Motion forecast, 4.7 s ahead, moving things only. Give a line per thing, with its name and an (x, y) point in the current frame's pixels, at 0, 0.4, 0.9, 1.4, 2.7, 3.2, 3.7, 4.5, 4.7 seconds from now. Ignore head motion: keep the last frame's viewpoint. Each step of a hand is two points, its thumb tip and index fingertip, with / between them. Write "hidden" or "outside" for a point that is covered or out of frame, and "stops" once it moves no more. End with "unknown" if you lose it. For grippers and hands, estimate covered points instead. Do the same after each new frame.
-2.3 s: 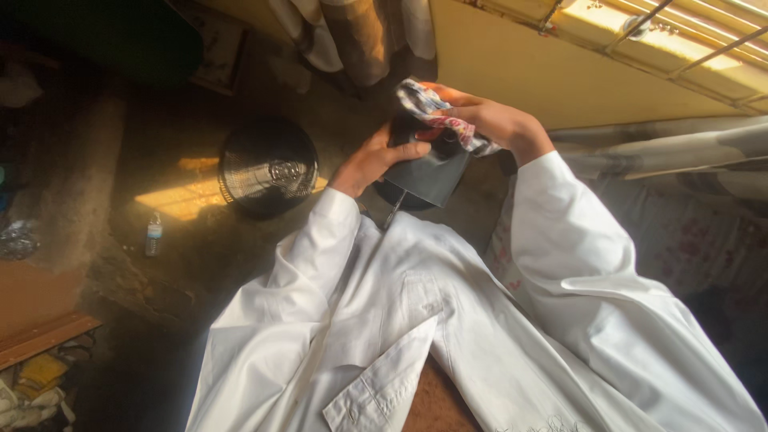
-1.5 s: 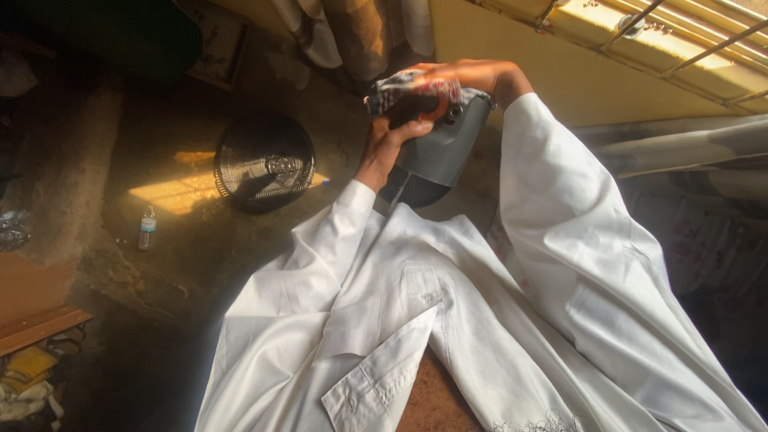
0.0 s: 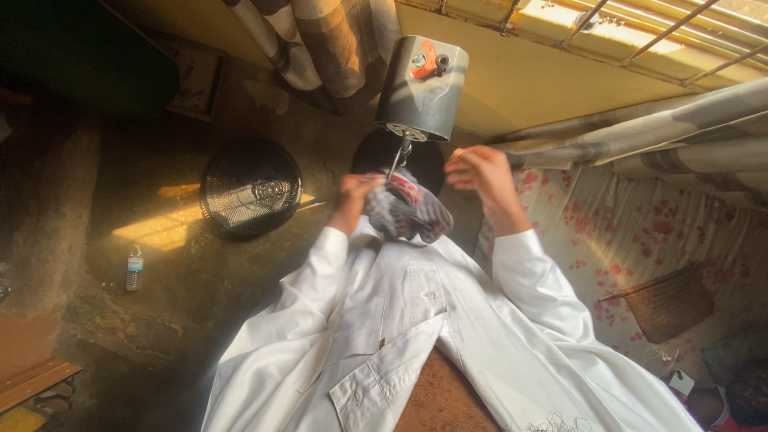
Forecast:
checkered cloth with red trim: (406, 206) (322, 102) (412, 47) (390, 158) (432, 34) (406, 164) (383, 63) (398, 137) (395, 101)
grey fan motor head: (421, 88) (421, 88) (438, 82) (443, 99) (455, 94) (442, 99) (440, 101) (448, 96) (447, 95)
left hand: (379, 177)/(385, 182) (338, 110)/(348, 114) (413, 72)/(403, 43) (408, 48)/(423, 40) (442, 54)/(435, 55) (399, 82)/(422, 75) (407, 91)/(410, 75) (398, 133)/(405, 159) (395, 98)/(407, 113)
right hand: (459, 152)/(454, 159) (479, 53)/(471, 36) (465, 50)/(477, 14) (470, 85)/(486, 50) outside/(534, 404) (453, 100)/(490, 62) (451, 103)/(474, 58) (462, 89)/(492, 55) (459, 89)/(495, 51)

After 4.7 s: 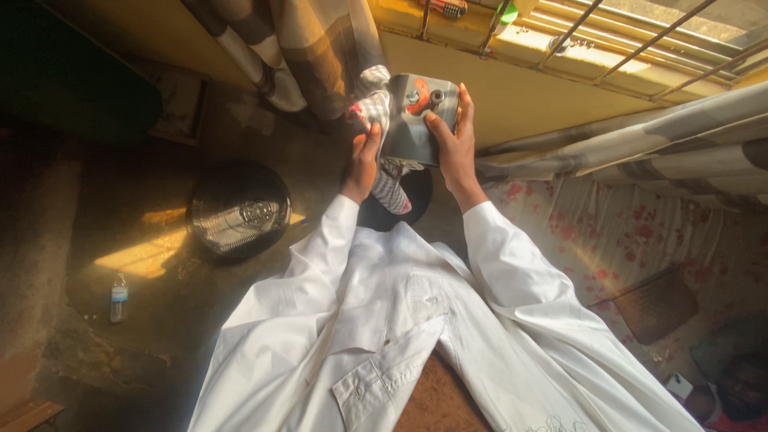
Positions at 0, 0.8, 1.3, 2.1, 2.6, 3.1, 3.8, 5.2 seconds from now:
checkered cloth with red trim: (374, 126) (390, 74) (391, 219) (476, 193) (466, 100) (450, 86) (438, 195) (421, 188)
grey fan motor head: (421, 120) (414, 130) (427, 121) (420, 131) (417, 129) (417, 141) (435, 132) (441, 120)
left hand: (374, 124)/(386, 136) (398, 109)/(395, 82) (398, 193)/(403, 188) (359, 138)/(346, 118) (413, 126)/(400, 76) (418, 134)/(408, 81) (433, 126)/(419, 81) (440, 112)/(414, 76)
right hand: (431, 116)/(461, 82) (424, 125)/(459, 93) (448, 119)/(477, 94) (492, 180)/(490, 171) (456, 129)/(457, 108) (462, 110)/(454, 96) (466, 157)/(456, 162) (449, 152)/(441, 146)

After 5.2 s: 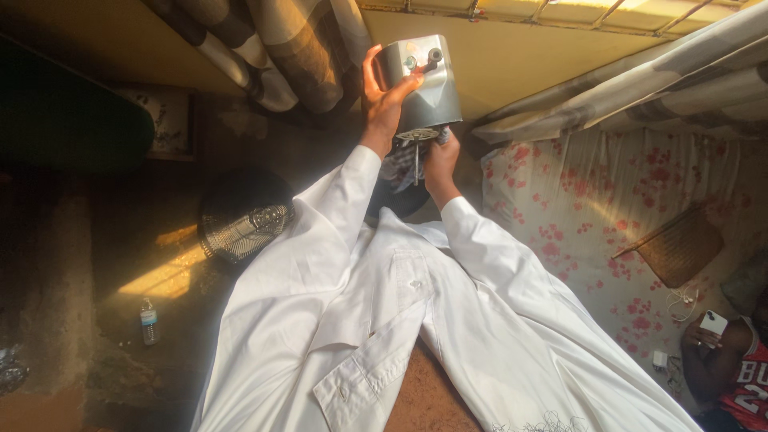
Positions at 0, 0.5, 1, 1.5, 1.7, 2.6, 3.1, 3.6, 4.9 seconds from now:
checkered cloth with red trim: (410, 163) (416, 167) (403, 167) (390, 180) (382, 185) (376, 184) (418, 161) (408, 180) (406, 170)
grey fan motor head: (420, 86) (423, 89) (426, 82) (418, 77) (418, 77) (418, 96) (422, 89) (408, 87) (409, 107)
left hand: (416, 76)/(382, 41) (418, 82)/(388, 43) (416, 72)/(393, 40) (404, 67)/(379, 41) (401, 74)/(382, 49) (398, 85)/(379, 57) (403, 80)/(384, 50) (389, 82)/(368, 53) (390, 93)/(381, 63)
right hand: (434, 121)/(425, 116) (430, 137)/(430, 134) (422, 136)/(428, 127) (399, 141)/(402, 141) (392, 148)/(392, 139) (381, 163)/(381, 152) (425, 159)/(431, 143) (410, 168)/(405, 163) (353, 174)/(355, 168)

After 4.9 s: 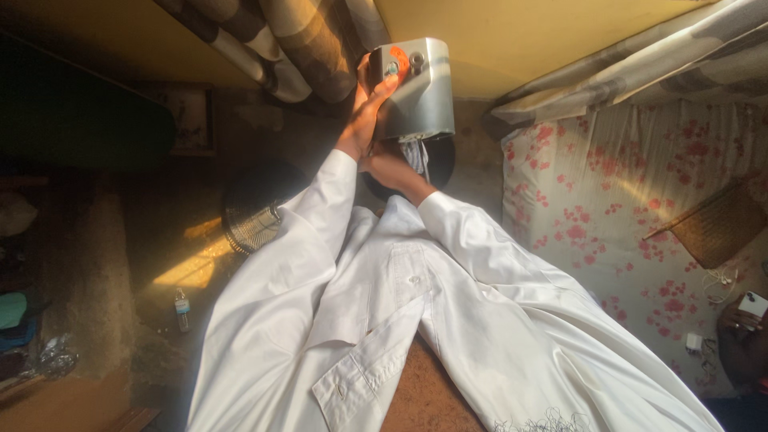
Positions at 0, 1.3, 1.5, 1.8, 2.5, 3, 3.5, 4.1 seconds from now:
checkered cloth with red trim: (414, 156) (411, 157) (397, 157) (391, 154) (403, 159) (412, 202) (401, 153) (401, 155)
grey fan motor head: (414, 91) (415, 89) (408, 92) (403, 87) (401, 68) (394, 63) (387, 60) (380, 89)
left hand: (392, 78)/(383, 46) (392, 76)/(375, 46) (377, 76)/(372, 49) (368, 75)/(365, 58) (371, 63)/(373, 86) (400, 196)/(405, 186) (402, 147)/(403, 139) (433, 162)/(423, 132)
right hand: (360, 162)/(363, 156) (359, 167)/(366, 145) (354, 179)/(360, 154) (346, 173)/(358, 132) (388, 168)/(390, 162) (418, 192)/(414, 183) (437, 94)/(436, 37) (433, 133)/(423, 91)

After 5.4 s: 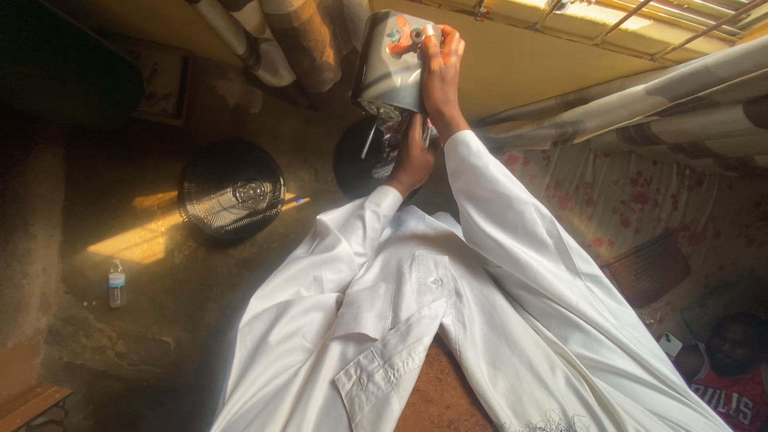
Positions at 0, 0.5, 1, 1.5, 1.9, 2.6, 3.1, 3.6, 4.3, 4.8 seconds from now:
checkered cloth with red trim: (394, 125) (415, 180) (428, 190) (451, 63) (432, 68) (420, 80) (462, 69) (409, 145) (408, 177) (408, 133)
grey fan motor head: (397, 62) (419, 61) (419, 61) (420, 66) (414, 68) (407, 71) (409, 78) (404, 76) (423, 78) (421, 62)
left hand: (443, 131)/(431, 112) (406, 184)/(411, 174) (404, 179)/(407, 168) (407, 57)/(391, 16) (396, 53)/(383, 19) (389, 62)/(373, 33) (384, 71)/(367, 46) (401, 90)/(368, 50) (403, 160)/(403, 176) (396, 149)/(395, 165)
right hand: (428, 28)/(429, 19) (468, 57)/(470, 51) (440, 175)/(430, 157) (457, 84)/(458, 63) (434, 94)/(441, 65) (428, 115)/(432, 89) (488, 48)/(484, 22) (432, 112)/(417, 108) (416, 139)/(409, 137) (417, 130)/(409, 141)

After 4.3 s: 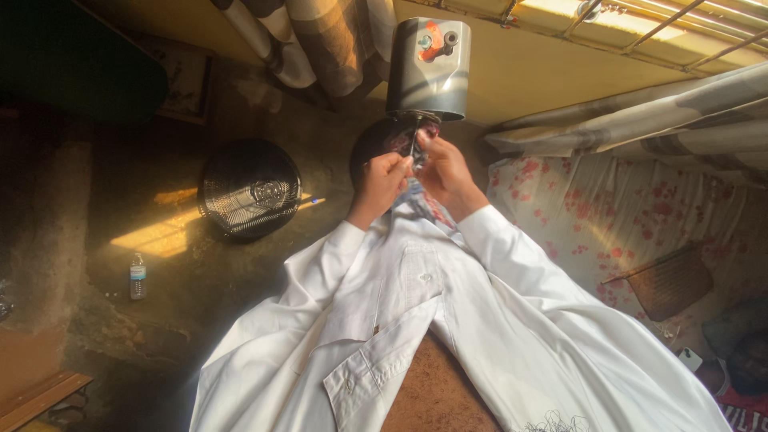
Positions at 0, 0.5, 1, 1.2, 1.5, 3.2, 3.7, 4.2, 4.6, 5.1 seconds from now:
checkered cloth with red trim: (414, 174) (414, 129) (416, 145) (415, 150) (422, 159) hidden hidden hidden hidden hidden
grey fan motor head: (428, 68) (425, 50) (424, 50) (427, 52) (441, 62) (441, 62) (441, 62) (467, 78) (471, 68) (469, 67)
left hand: (409, 157)/(409, 173) (402, 145)/(401, 162) (409, 147)/(399, 162) (413, 148)/(397, 151) (413, 148)/(399, 131) (421, 180)/(427, 174) (420, 175)/(423, 172) (416, 162)/(437, 174) (408, 156)/(437, 167) (399, 155)/(431, 166)
right hand: (423, 135)/(416, 133) (424, 125)/(415, 136) (415, 118)/(412, 142) (425, 121)/(420, 149) (433, 135)/(418, 134) outside (556, 91)/(550, 101) (444, 173)/(429, 186) (456, 164)/(444, 176) (438, 160)/(447, 173)

